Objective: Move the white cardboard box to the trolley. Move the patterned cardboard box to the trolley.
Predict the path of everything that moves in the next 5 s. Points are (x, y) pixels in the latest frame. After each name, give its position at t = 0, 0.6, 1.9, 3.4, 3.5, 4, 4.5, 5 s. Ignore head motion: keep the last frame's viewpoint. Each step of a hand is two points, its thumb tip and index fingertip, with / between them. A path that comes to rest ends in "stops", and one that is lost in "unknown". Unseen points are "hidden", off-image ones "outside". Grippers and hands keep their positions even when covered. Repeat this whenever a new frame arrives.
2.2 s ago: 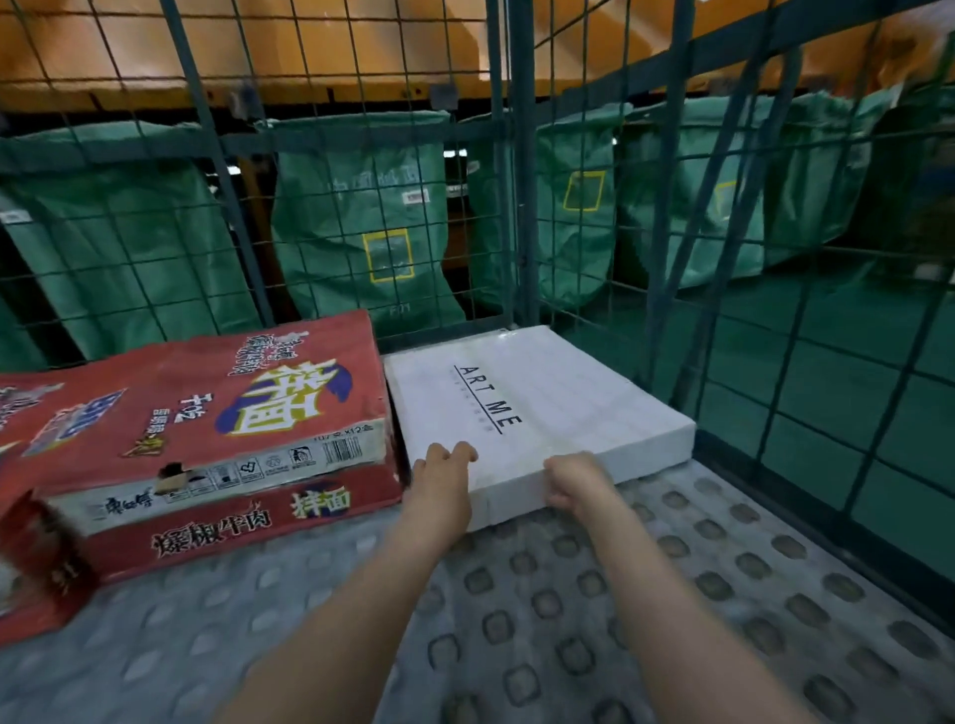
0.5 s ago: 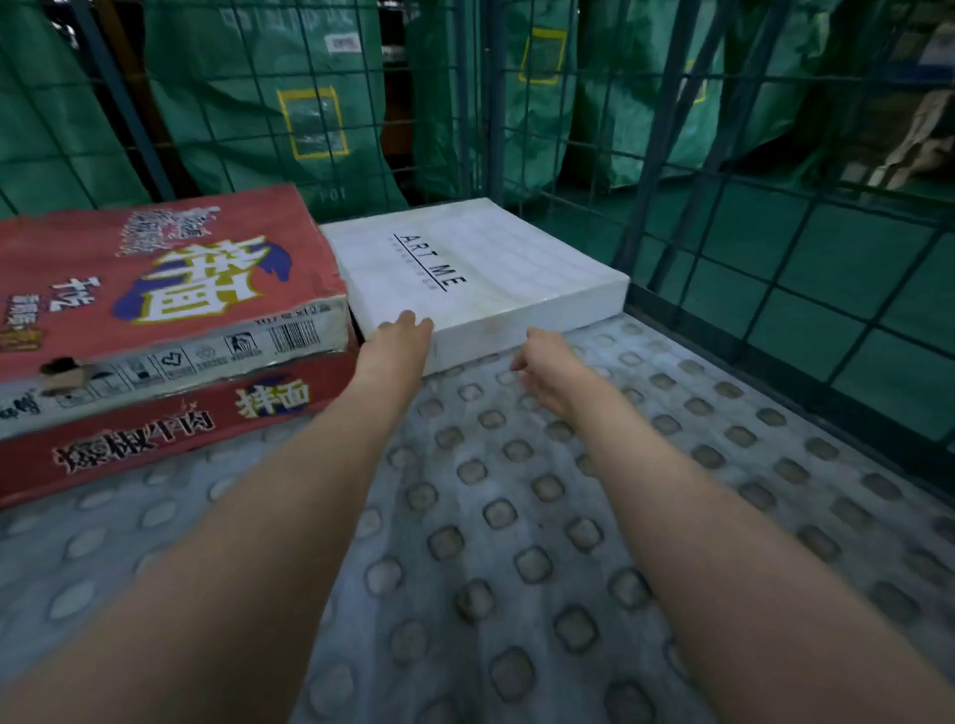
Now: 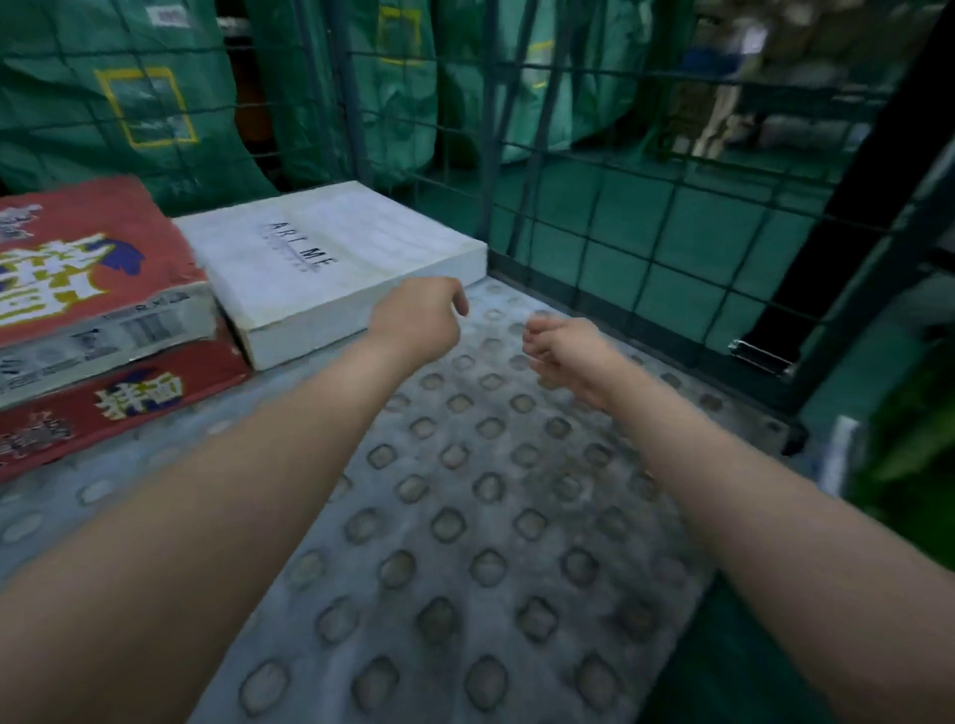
left hand: (438, 314)/(463, 310) (925, 548)/(916, 569) unknown
right hand: (533, 353)/(530, 340) outside unknown

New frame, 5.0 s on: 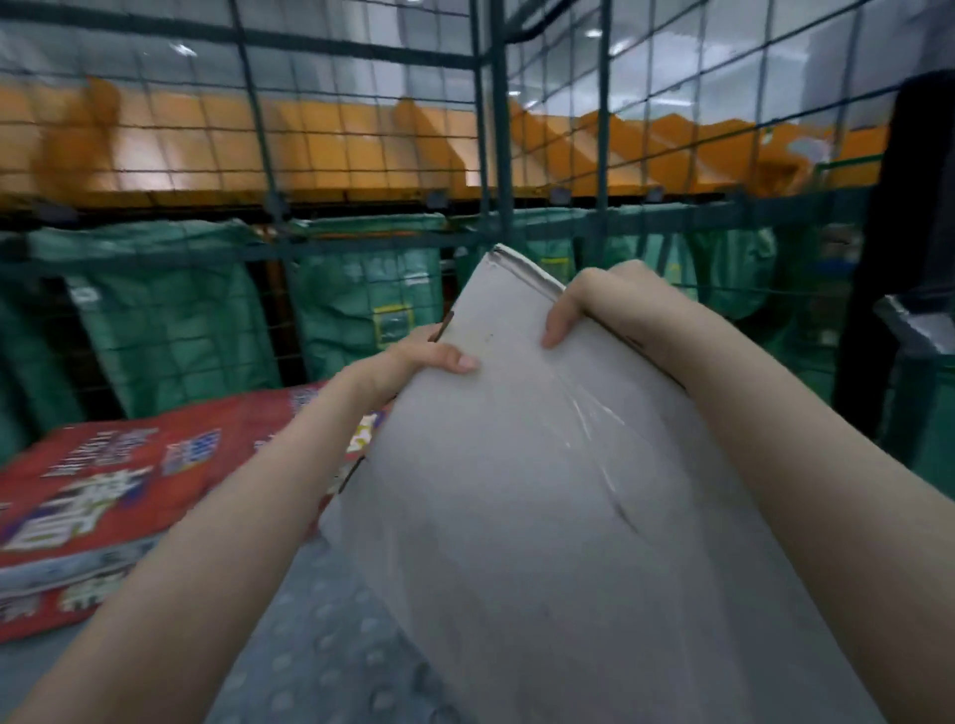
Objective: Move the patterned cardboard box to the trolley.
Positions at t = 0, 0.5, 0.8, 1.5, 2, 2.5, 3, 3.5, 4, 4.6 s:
floral patterned cardboard box: (560, 508) (311, 399) (95, 438) outside outside outside outside outside outside outside
left hand: (471, 377)/(495, 356) (259, 292)/(284, 248) (151, 386)/(142, 313) (7, 644)/outside outside outside outside outside outside outside
right hand: (541, 343)/(557, 326) (345, 295)/(331, 269) (246, 390)/(237, 311) (108, 586)/(153, 465) outside/(222, 675) outside outside outside outside outside

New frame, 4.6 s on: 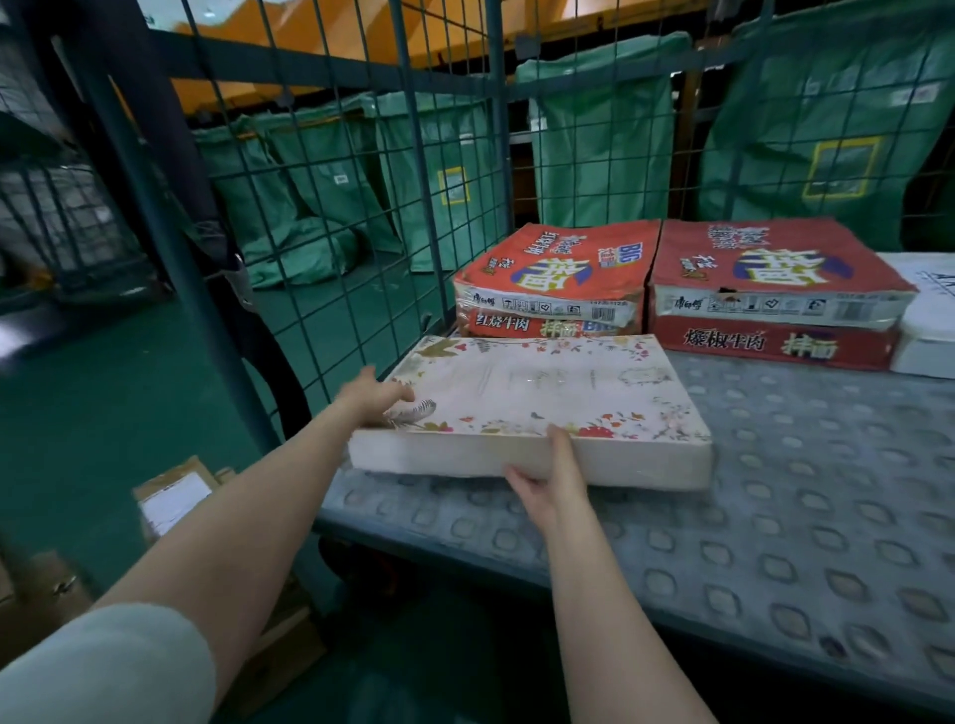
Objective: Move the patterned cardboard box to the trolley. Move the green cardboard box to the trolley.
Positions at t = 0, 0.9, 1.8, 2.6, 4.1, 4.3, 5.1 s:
floral patterned cardboard box: (537, 400) (508, 382) (503, 385) (609, 402) stops
left hand: (418, 397)/(383, 375) (439, 423)/(437, 403) (635, 443)/(634, 436) outside unknown
right hand: (539, 422)/(535, 441) (574, 482)/(615, 450) (668, 495)/(664, 462) outside unknown

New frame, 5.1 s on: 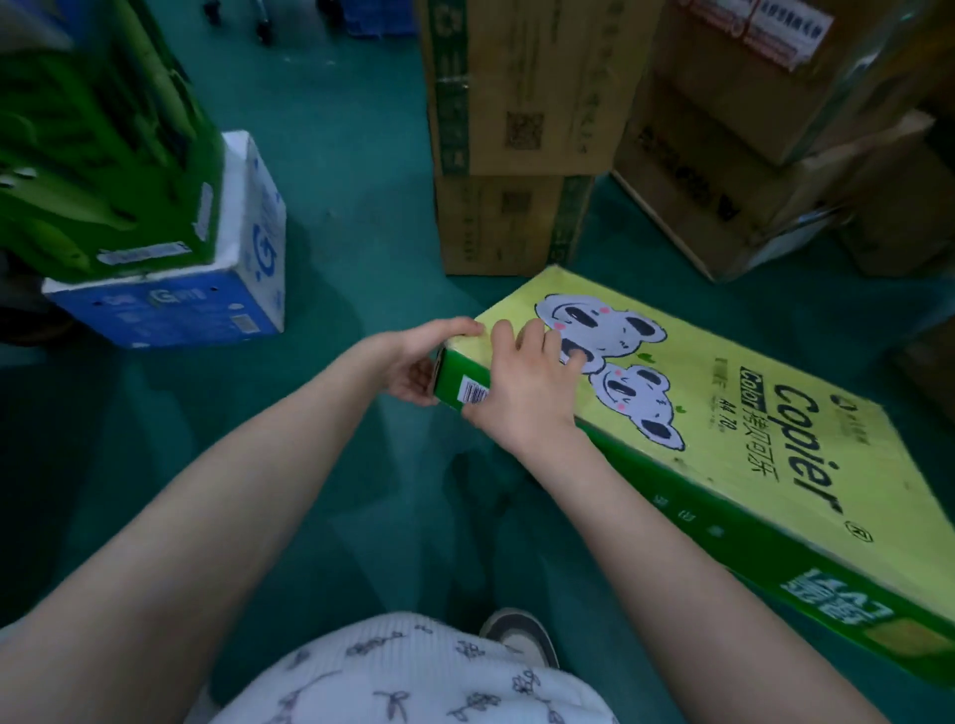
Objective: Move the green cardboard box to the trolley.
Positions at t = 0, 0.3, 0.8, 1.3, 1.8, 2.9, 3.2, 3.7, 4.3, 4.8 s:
green koala Copier cardboard box: (701, 433) (611, 407) (429, 374) (87, 292) outside outside outside outside outside outside
left hand: (484, 329)/(456, 377) (347, 303)/(318, 378) outside/(9, 431) unknown
right hand: (467, 400)/(500, 328) (393, 406)/(397, 321) (75, 450)/(46, 347) unknown

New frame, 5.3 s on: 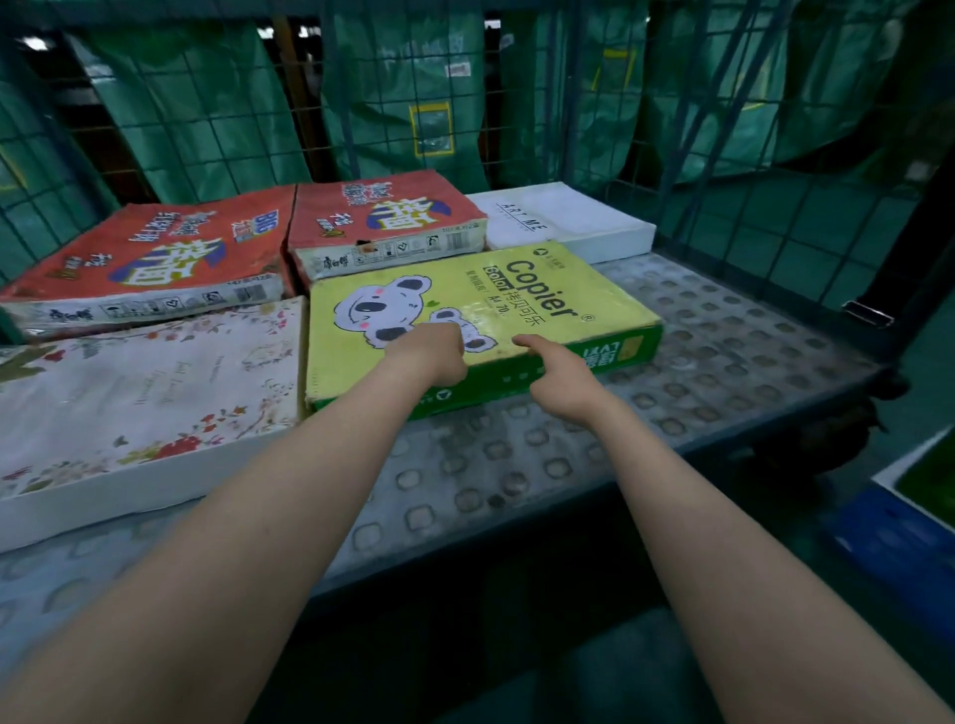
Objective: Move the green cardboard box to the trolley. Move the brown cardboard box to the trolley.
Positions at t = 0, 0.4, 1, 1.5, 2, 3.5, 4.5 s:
left hand: (446, 363)/(453, 356) (567, 328)/(575, 336) (644, 214)/(670, 219) outside unknown
right hand: (546, 383)/(512, 332) (643, 372)/(620, 335) (724, 256)/(701, 254) outside/(879, 50) unknown

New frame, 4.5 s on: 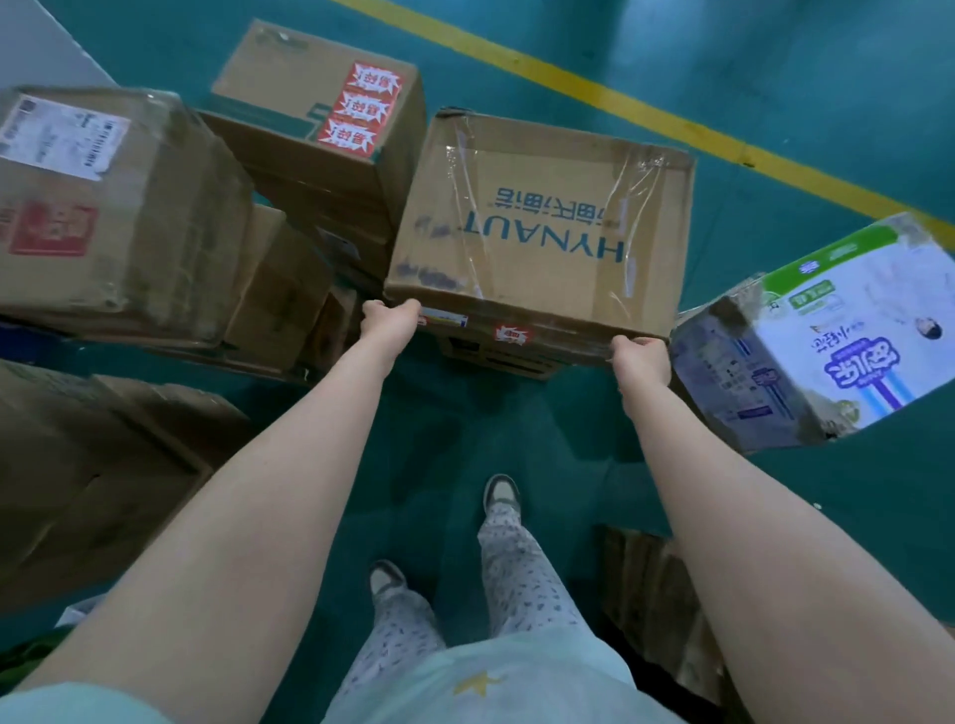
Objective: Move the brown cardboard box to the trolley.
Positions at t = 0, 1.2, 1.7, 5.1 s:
brown HYNAUT cardboard box: (540, 239) (428, 358) outside outside
left hand: (418, 305)/(385, 306) (223, 307)/(211, 347) outside outside
right hand: (620, 338)/(632, 342) (531, 157)/(573, 159) (323, 399)/(375, 371) outside

